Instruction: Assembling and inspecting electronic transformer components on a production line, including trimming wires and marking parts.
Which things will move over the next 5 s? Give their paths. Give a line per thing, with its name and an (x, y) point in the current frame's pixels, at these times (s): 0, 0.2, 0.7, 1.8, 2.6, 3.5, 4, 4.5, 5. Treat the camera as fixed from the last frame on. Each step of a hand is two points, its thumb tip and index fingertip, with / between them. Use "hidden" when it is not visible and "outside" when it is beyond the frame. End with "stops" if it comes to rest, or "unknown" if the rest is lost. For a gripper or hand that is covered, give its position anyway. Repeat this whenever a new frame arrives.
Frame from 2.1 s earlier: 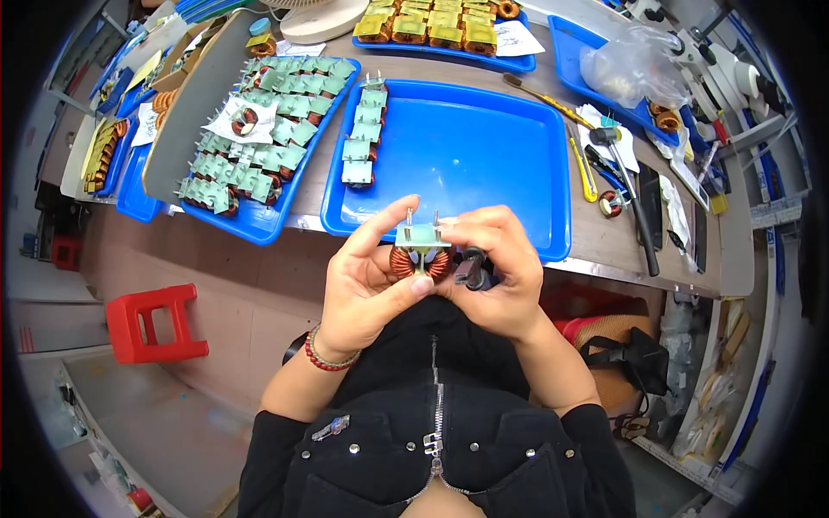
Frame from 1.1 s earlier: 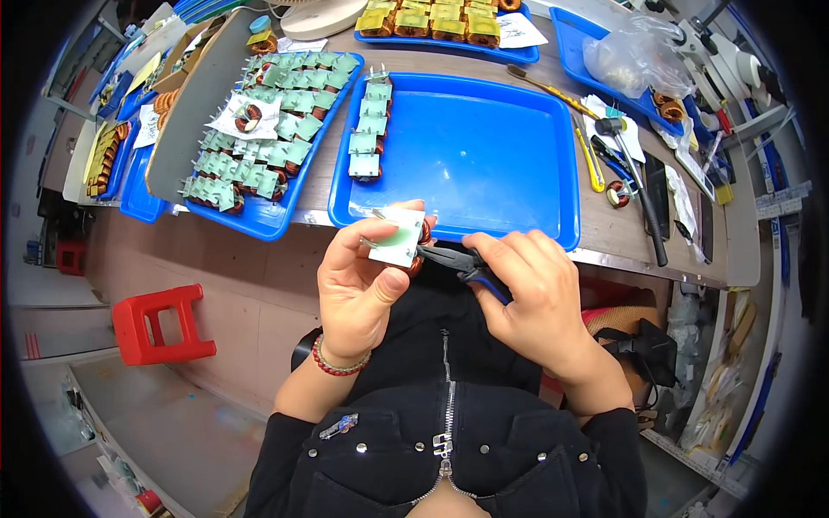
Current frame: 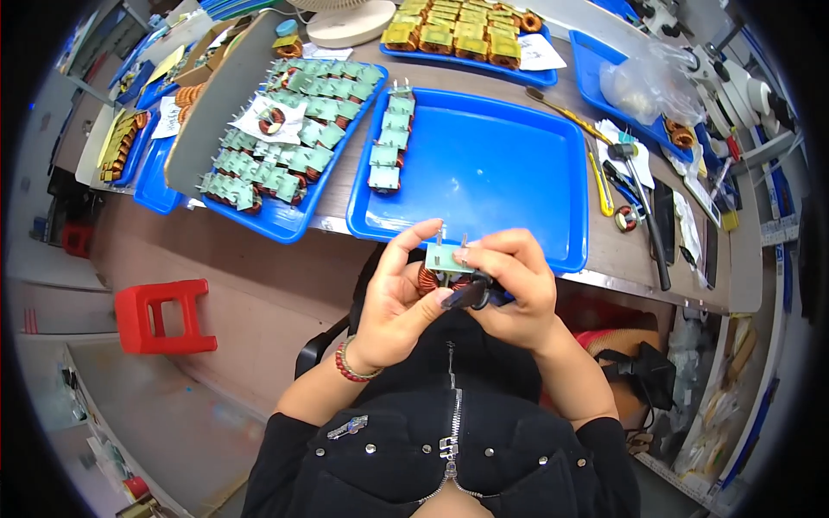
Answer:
copper coil with green base: (444, 267) (429, 257) (372, 204) (380, 198) stops
copper coil with green base: (290, 189) (290, 189) (290, 189) (375, 252) (409, 261) (395, 258) (397, 263) (411, 255) (431, 263)
blue-handled pliers: (477, 293) (454, 282) (401, 248) (417, 256) (446, 267) (503, 270) (470, 285) (510, 262) (477, 277)
left hand: (455, 300)/(432, 220) (439, 293)/(431, 229) (370, 215)/(376, 193) (366, 251)/(344, 209) (421, 279)/(409, 222) (384, 287)/(382, 221) (407, 309)/(384, 258) (375, 254)/(392, 202) (425, 279)/(432, 210)
right hand: (457, 292)/(462, 256) (454, 281)/(444, 250) (416, 256)/(389, 217) (388, 291)/(387, 215) (416, 286)/(428, 238) (482, 289)/(496, 233) (491, 302)/(471, 255) (457, 307)/(473, 219) (433, 303)/(446, 248)

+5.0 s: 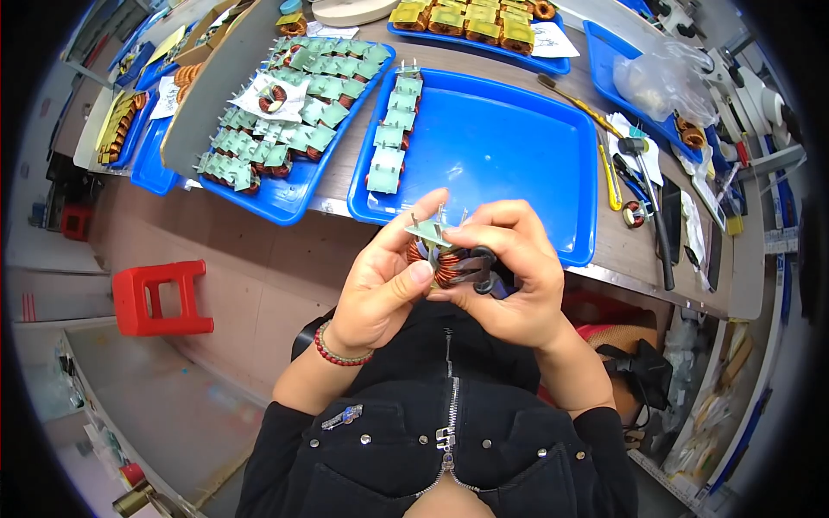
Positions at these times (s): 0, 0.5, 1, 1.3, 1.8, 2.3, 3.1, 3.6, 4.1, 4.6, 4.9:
copper coil with green base: (435, 254) (396, 233) (374, 203) stops
copper coil with green base: (245, 180) (245, 180) (245, 180) (247, 177) (348, 225) (448, 246) (455, 253) (444, 269) (441, 281) stops
blue-handled pliers: (483, 269) (418, 262) (381, 233) (397, 236) (421, 248) (505, 246) (507, 253) (532, 259) (528, 248) (531, 235) (537, 234)
left hand: (428, 270)/(437, 195) (405, 252)/(395, 206) (355, 222)/(338, 176) (260, 184)/(229, 191) (344, 230)/(321, 191) (437, 263)/(443, 196) (426, 264)/(441, 204) (435, 302)/(430, 231) (438, 324)/(424, 264) (437, 318)/(424, 246) (428, 297)/(427, 228)
right hand: (435, 294)/(452, 237) (430, 260)/(409, 238) (403, 236)/(381, 214) (413, 240)/(387, 212) (391, 276)/(400, 202) (446, 284)/(462, 218) (448, 297)/(468, 229) (468, 316)/(472, 233) (489, 285)/(475, 237) (493, 265)/(478, 214) (489, 285)/(483, 215)

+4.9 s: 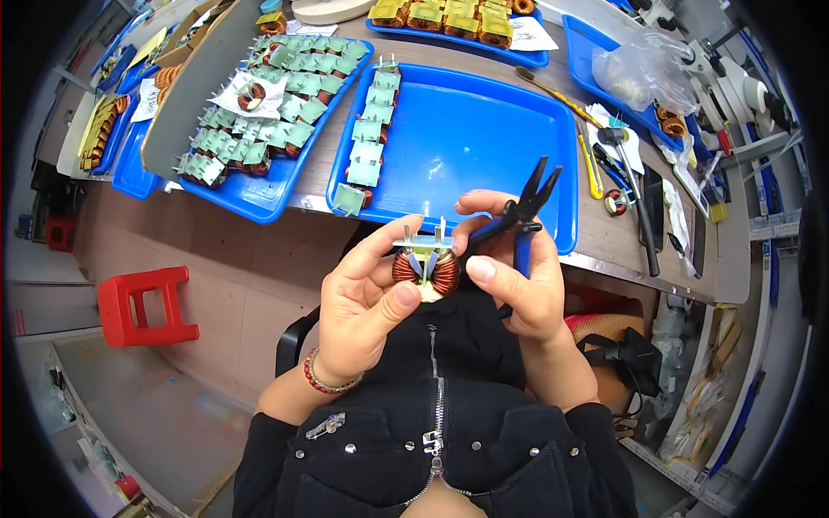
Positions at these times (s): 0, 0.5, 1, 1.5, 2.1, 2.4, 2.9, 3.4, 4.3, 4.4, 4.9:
copper coil with green base: (425, 264) (426, 252) (390, 193) (381, 207) (443, 236) (432, 234) (421, 246) (450, 246) (588, 264) (577, 281) (546, 290)
blue-handled pliers: (521, 218) (509, 208) (447, 162) (441, 175) (496, 214) (602, 245) (597, 234) stops
white pointed plastic stick: hidden hidden hidden hidden (686, 222) (686, 222) (686, 222) (684, 220) (690, 332) (655, 349) (617, 373)
left hand: (412, 283)/(409, 216) (398, 273)/(388, 197) (388, 237)/(373, 164) (384, 256)/(369, 184) (409, 232)/(442, 197) (408, 220)/(436, 188) (406, 240)/(416, 196) (442, 240)/(441, 197) (553, 269)/(560, 213) (540, 289)/(550, 226) (510, 302)/(519, 231)
right hand: (474, 269)/(466, 201) (464, 269)/(453, 207) (408, 211)/(414, 175) (392, 225)/(406, 181) (486, 243)/(511, 198) (587, 248)/(609, 240) (621, 251)/(627, 253) (690, 239)/(693, 228) (661, 341)/(673, 318) (599, 356)/(628, 332) (545, 363)/(572, 350)

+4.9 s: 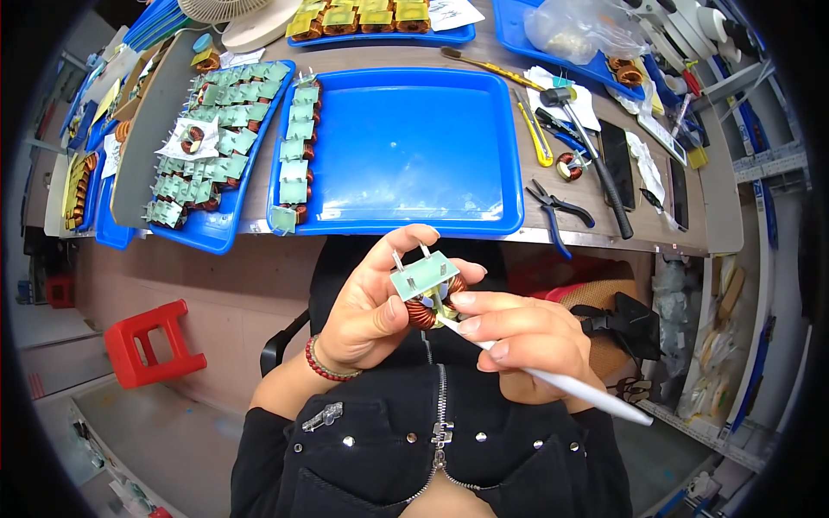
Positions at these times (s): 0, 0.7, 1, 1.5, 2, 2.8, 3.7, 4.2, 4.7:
copper coil with green base: (430, 290) (429, 291) (421, 293) (383, 296) (360, 114) (338, 82) stops
white pointed plastic stick: (544, 370) (557, 362) (526, 379) (562, 239) (405, 85) (209, 256) (142, 367) (229, 308) (421, 159)
left hand: (399, 305)/(427, 224) (407, 307)/(431, 231) (394, 306)/(422, 228) (333, 289)/(392, 217) (322, 278)/(332, 249) unknown
right hand: (464, 360)/(485, 347) (481, 351)/(512, 332) (450, 352)/(479, 338) (501, 266)/(487, 208) (366, 119)/(367, 101) (261, 308)/(201, 236) (218, 391)/(166, 306) (308, 359)/(231, 250) (451, 199)/(414, 140)

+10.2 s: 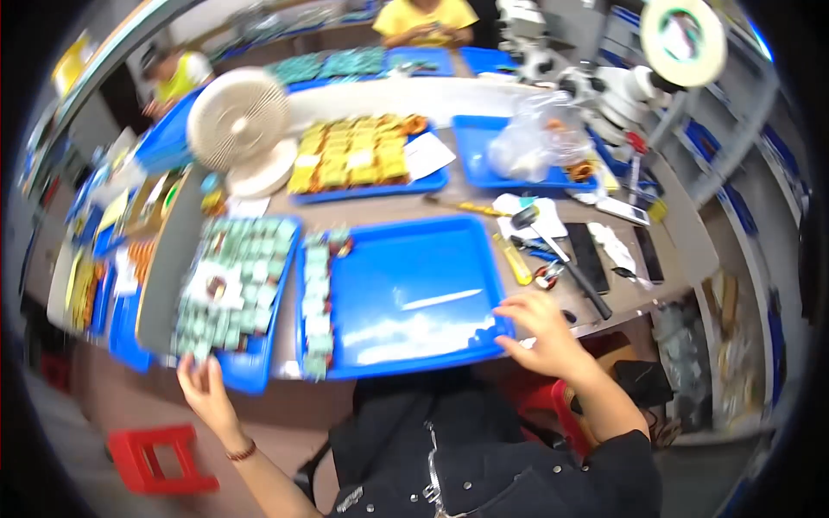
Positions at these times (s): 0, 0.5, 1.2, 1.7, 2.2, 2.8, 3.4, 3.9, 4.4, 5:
left hand: (212, 364)/(191, 350) (245, 342)/(215, 331) (257, 347)/(229, 334) (264, 353)/(237, 339) (264, 351)/(238, 337) (260, 344)/(234, 331) (257, 332)/(228, 321) (258, 328)/(226, 323) (261, 341)/(229, 342) (197, 366)/(175, 370)
right hand: (505, 341)/(503, 313) (450, 337)/(445, 313) (270, 135)/(260, 76) (191, 64)/(211, 31) (229, 107)/(227, 66) (324, 202)/(298, 168) (359, 255)/(313, 216) (356, 284)/(314, 253) (336, 258)/(301, 232) (166, 194)/(169, 183)

